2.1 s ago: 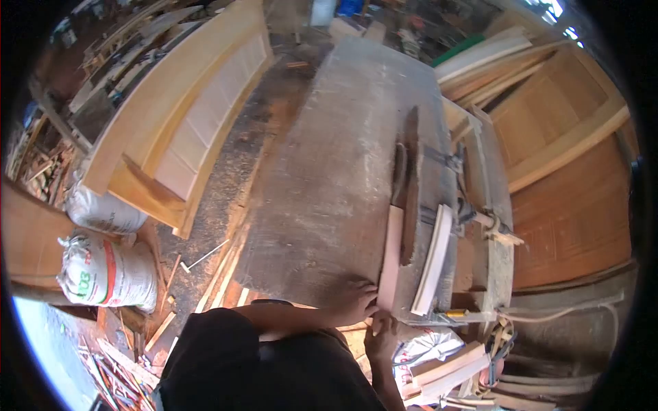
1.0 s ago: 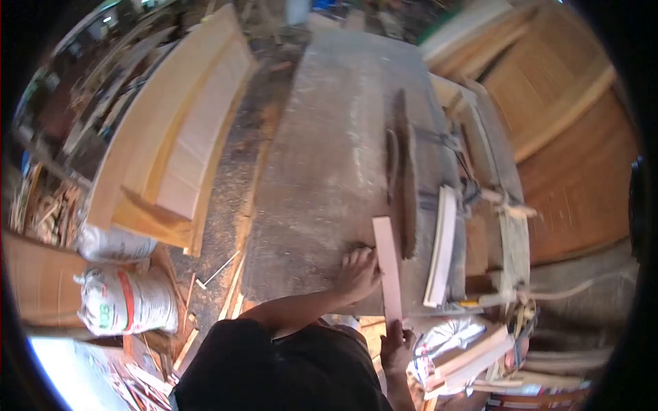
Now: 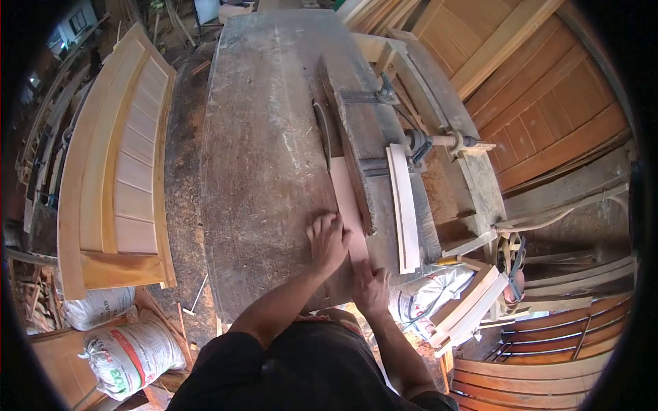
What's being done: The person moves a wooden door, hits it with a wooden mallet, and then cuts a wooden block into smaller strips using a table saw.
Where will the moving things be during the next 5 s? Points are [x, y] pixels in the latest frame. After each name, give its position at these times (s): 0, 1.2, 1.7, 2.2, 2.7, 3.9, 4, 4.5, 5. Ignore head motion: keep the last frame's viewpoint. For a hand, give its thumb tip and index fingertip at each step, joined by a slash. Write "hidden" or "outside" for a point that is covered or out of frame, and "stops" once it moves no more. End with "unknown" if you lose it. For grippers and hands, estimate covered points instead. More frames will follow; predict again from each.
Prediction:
pinkish wooden strip: [349, 211] [343, 183] [363, 247] [414, 250] [412, 209] [398, 222] stops
pale wooden strip: [478, 307] [478, 307] [478, 307] [479, 309] [473, 305] [350, 225] [350, 225] [348, 214] [346, 191]
left hand: [350, 235]/[340, 216] [346, 216]/[339, 203] [359, 283]/[354, 268] [404, 269]/[405, 253] [416, 239]/[402, 209] [352, 248]/[342, 228] [352, 246]/[341, 226] [349, 235]/[338, 215] [346, 243]/[339, 225]
right hand: [359, 277]/[359, 264] [351, 251]/[357, 233] [365, 320]/[374, 303] [448, 330]/[457, 327] [462, 324]/[470, 332] [360, 300]/[363, 292] [360, 297]/[363, 290] [358, 279]/[360, 272] [354, 269]/[353, 250]

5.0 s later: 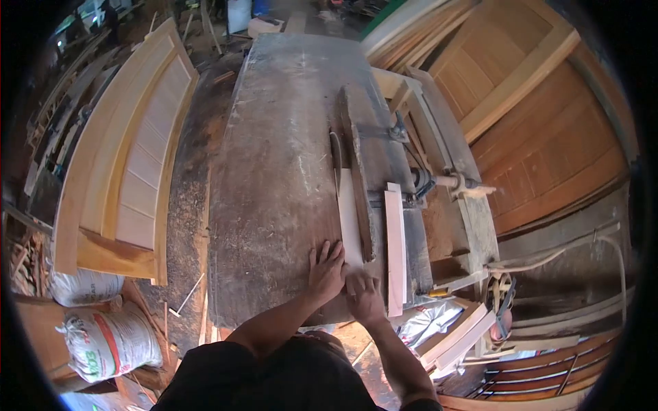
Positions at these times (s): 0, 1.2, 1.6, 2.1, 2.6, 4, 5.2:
pale wooden strip: [350, 219] [350, 226] [350, 264] [333, 294] [352, 263] [348, 214] [394, 253]
left hand: [346, 266]/[341, 248] [343, 291]/[345, 273] [344, 314]/[342, 300] [344, 312]/[355, 289] [351, 278]/[341, 256] [347, 254]/[340, 236] [317, 251]/[310, 241]
right hand: [350, 291]/[351, 273] [345, 297]/[349, 282] [346, 338]/[357, 325] [371, 340]/[390, 319] [352, 329]/[362, 315] [348, 279]/[355, 267] [415, 313]/[427, 308]

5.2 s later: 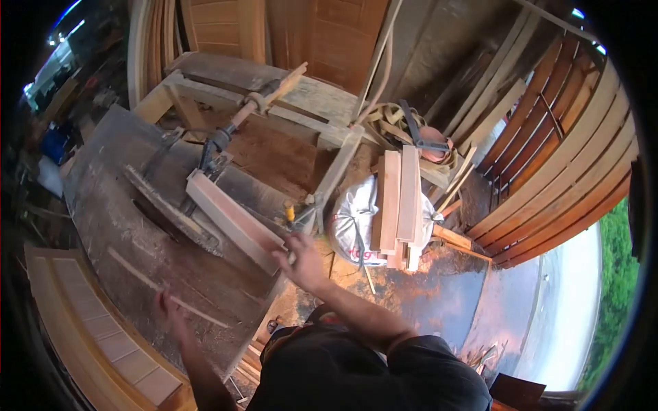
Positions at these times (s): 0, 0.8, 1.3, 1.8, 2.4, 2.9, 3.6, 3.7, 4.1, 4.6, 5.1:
orange-brown wooden strip: [409, 195] [325, 183] [212, 267] [203, 252] [186, 237] [178, 230] [212, 278] [210, 275] [216, 303] [224, 261] [210, 248]
left hand: [168, 296]/[164, 293] [163, 358]/[151, 356] [220, 283]/[197, 276] [209, 267]/[190, 261] [209, 271]/[192, 264] [200, 266]/[185, 259] [214, 298]/[202, 288] [211, 304]/[199, 291] [201, 316]/[203, 298] [212, 275]/[195, 268] [197, 262]/[182, 256]
right hand: [281, 253]/[290, 236] [337, 279]/[341, 255] [257, 317]/[249, 307] [243, 296]/[234, 287] [231, 284]/[215, 274] [224, 279]/[210, 267] [264, 347]/[255, 328] [258, 343]/[246, 322] [268, 313]/[249, 300] [261, 315]/[253, 304] [245, 299]/[237, 289]

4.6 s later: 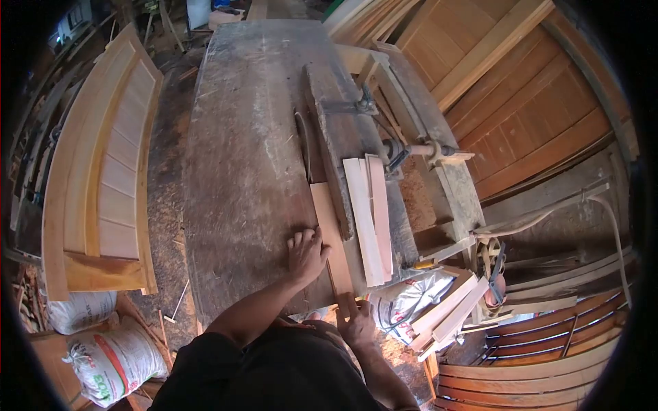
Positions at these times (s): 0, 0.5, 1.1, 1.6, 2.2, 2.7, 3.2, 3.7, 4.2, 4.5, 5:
orange-brown wooden strip: [332, 241] [327, 220] [322, 192] [321, 190] [320, 180] [335, 269] [344, 236] [336, 217] [365, 215] stops
light pink wooden strip: hidden hidden hidden hidden hidden hidden [451, 304] [451, 304] [457, 298] [450, 306] [330, 264]
thin wooden offcut sliver: hidden hidden hidden hidden hidden hidden [338, 228] [286, 263] [107, 276] hidden hidden
left hand: [328, 249]/[318, 228] [324, 226]/[314, 208] [328, 234]/[318, 218] [322, 226]/[316, 213] [319, 211]/[312, 199] [338, 312]/[333, 303] [342, 279]/[342, 274] [323, 267]/[321, 267] [147, 274]/[124, 268] [322, 275]/[317, 258] [309, 260]/[301, 250]
right hand: [337, 313]/[341, 300] [336, 291]/[340, 278] [329, 254]/[334, 242] [330, 259]/[335, 241] [325, 245]/[334, 227] [337, 337]/[355, 319] [353, 313]/[373, 298] [372, 288]/[386, 269] [429, 311]/[443, 317] [431, 322]/[445, 320] [346, 331]/[353, 313]

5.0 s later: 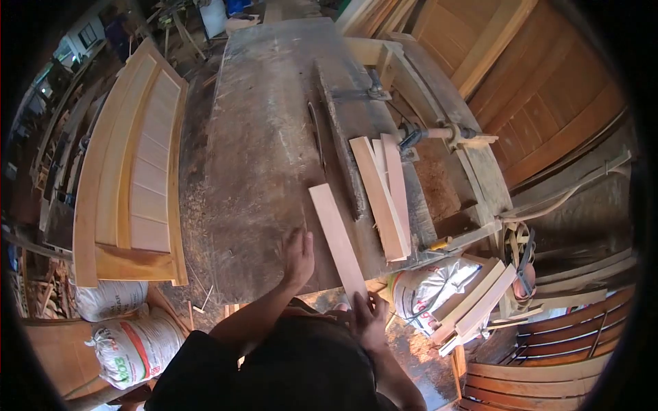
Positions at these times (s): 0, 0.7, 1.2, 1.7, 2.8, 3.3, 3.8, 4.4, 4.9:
light pink wooden strip: [338, 242] [338, 202] [335, 189] [327, 164] [335, 227] [344, 227] [339, 204] [332, 180] [333, 177]
left hand: [317, 238]/[311, 229] [339, 222]/[327, 204] [336, 231]/[328, 212] [328, 213]/[324, 194] [320, 248]/[329, 235] [338, 240]/[328, 217] [337, 214]/[326, 197] [338, 219]/[328, 202] [335, 213]/[329, 198]
right hand: [354, 312]/[360, 294] [345, 260]/[345, 250] [344, 264]/[341, 244] [337, 222]/[335, 205] [350, 298]/[363, 274] [351, 297]/[356, 280] [347, 269]/[347, 256] [344, 247]/[343, 230] [339, 246]/[352, 227]

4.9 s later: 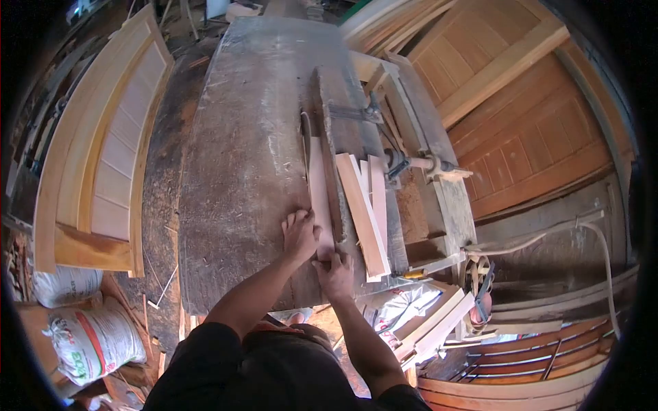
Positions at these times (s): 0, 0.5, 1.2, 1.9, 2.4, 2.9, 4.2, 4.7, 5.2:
light pink wooden strip: [320, 195] [327, 273] [389, 223] [423, 259] [390, 233] [370, 224] stops
pale pink wooden strip: [445, 324] [445, 324] [445, 324] [445, 324] [451, 324] [462, 318] [323, 232] [320, 193] [319, 189]
left hand: [318, 232]/[313, 216] [324, 295]/[318, 293] [346, 270]/[342, 261] [331, 302]/[327, 298] [383, 278]/[365, 248] [379, 279]/[358, 249] [321, 245]/[313, 226] [315, 246]/[311, 227] [312, 243]/[310, 222]
right hand: [318, 266]/[333, 248] [341, 345]/[354, 325] [367, 270]/[387, 251] [399, 310]/[411, 303] [430, 336]/[433, 343] [425, 345]/[435, 340] [325, 297]/[326, 288] [318, 262]/[321, 249] [315, 260]/[316, 239]

